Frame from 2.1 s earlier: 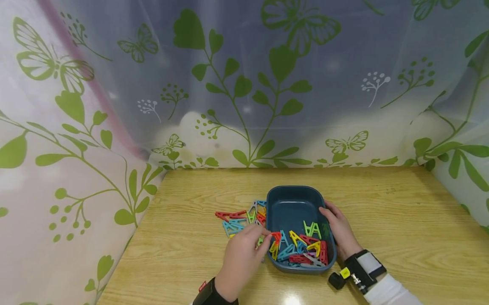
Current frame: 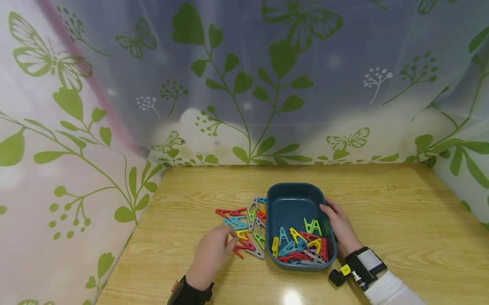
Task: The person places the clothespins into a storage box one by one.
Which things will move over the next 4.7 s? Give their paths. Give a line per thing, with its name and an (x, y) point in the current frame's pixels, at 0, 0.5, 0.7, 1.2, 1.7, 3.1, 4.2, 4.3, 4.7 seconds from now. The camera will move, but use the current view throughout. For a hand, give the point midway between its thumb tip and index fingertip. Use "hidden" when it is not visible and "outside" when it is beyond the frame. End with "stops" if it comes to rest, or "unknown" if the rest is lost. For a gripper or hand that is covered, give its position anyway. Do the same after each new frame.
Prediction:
red clothespin: (238, 252) (238, 252) (238, 252) (241, 252) (242, 251) (257, 228) (281, 254) stops
left hand: (238, 235) (242, 244) (242, 244) (244, 244) (244, 246) (254, 223) (276, 247) (276, 247) (270, 237)

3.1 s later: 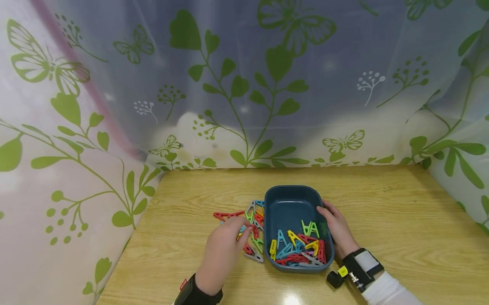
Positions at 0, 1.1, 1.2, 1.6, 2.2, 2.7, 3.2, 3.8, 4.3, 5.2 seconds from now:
red clothespin: (254, 230) (279, 257) stops
pinkish-red clothespin: (248, 249) (248, 249) (248, 249) (248, 249) (248, 249) (248, 249) (245, 248) (244, 248) (249, 232) (282, 251)
left hand: (252, 225) (274, 249) (274, 249) (268, 239) (241, 237) (240, 242) (239, 245) (237, 245) (243, 232) (273, 248)

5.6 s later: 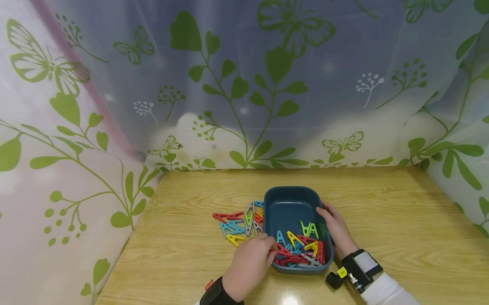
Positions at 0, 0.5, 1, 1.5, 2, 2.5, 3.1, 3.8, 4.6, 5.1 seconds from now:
gray clothespin: (255, 257) (255, 257) (255, 257) (255, 257) (255, 257) (255, 257) (255, 256) (250, 235) (289, 248) (290, 256)
left hand: (275, 249) (276, 249) (275, 249) (270, 241) (246, 230) (249, 250) (247, 254) (245, 232) (279, 244) (281, 250)

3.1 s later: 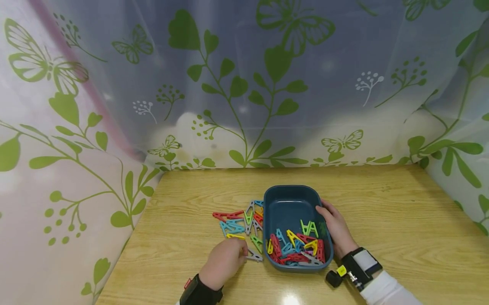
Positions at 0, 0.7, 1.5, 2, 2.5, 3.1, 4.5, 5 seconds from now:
gray clothespin: (254, 255) (250, 234) (288, 247) (290, 255) (288, 253) stops
left hand: (247, 253) (245, 231) (279, 243) (281, 249) (279, 244) (251, 220) (240, 243) (240, 239)

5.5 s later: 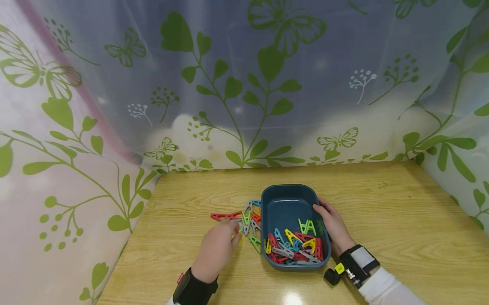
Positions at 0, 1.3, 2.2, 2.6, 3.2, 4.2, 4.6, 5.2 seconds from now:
yellow clothespin: (239, 234) (274, 235) (275, 240) stops
green clothespin: (254, 242) (254, 242) (254, 242) (254, 242) (257, 247) (252, 227) (272, 226) (278, 240)
left hand: (241, 231) (273, 237) (260, 226) (248, 226) (255, 243) (255, 225) (272, 232) (277, 241)

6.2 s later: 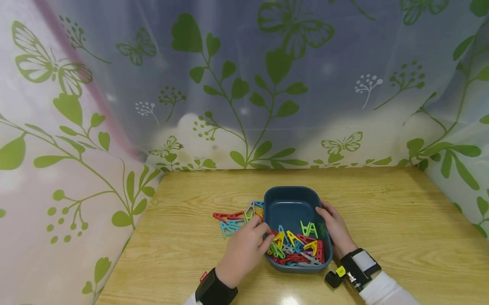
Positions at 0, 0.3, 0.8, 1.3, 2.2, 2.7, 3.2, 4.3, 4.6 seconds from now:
light blue clothespin: (226, 228) (226, 228) (226, 228) (227, 227) (229, 214) (276, 230) (284, 242) stops
left hand: (270, 232) (244, 222) (227, 231) (223, 234) (225, 219) (266, 234) (275, 242) (238, 218) (234, 224)

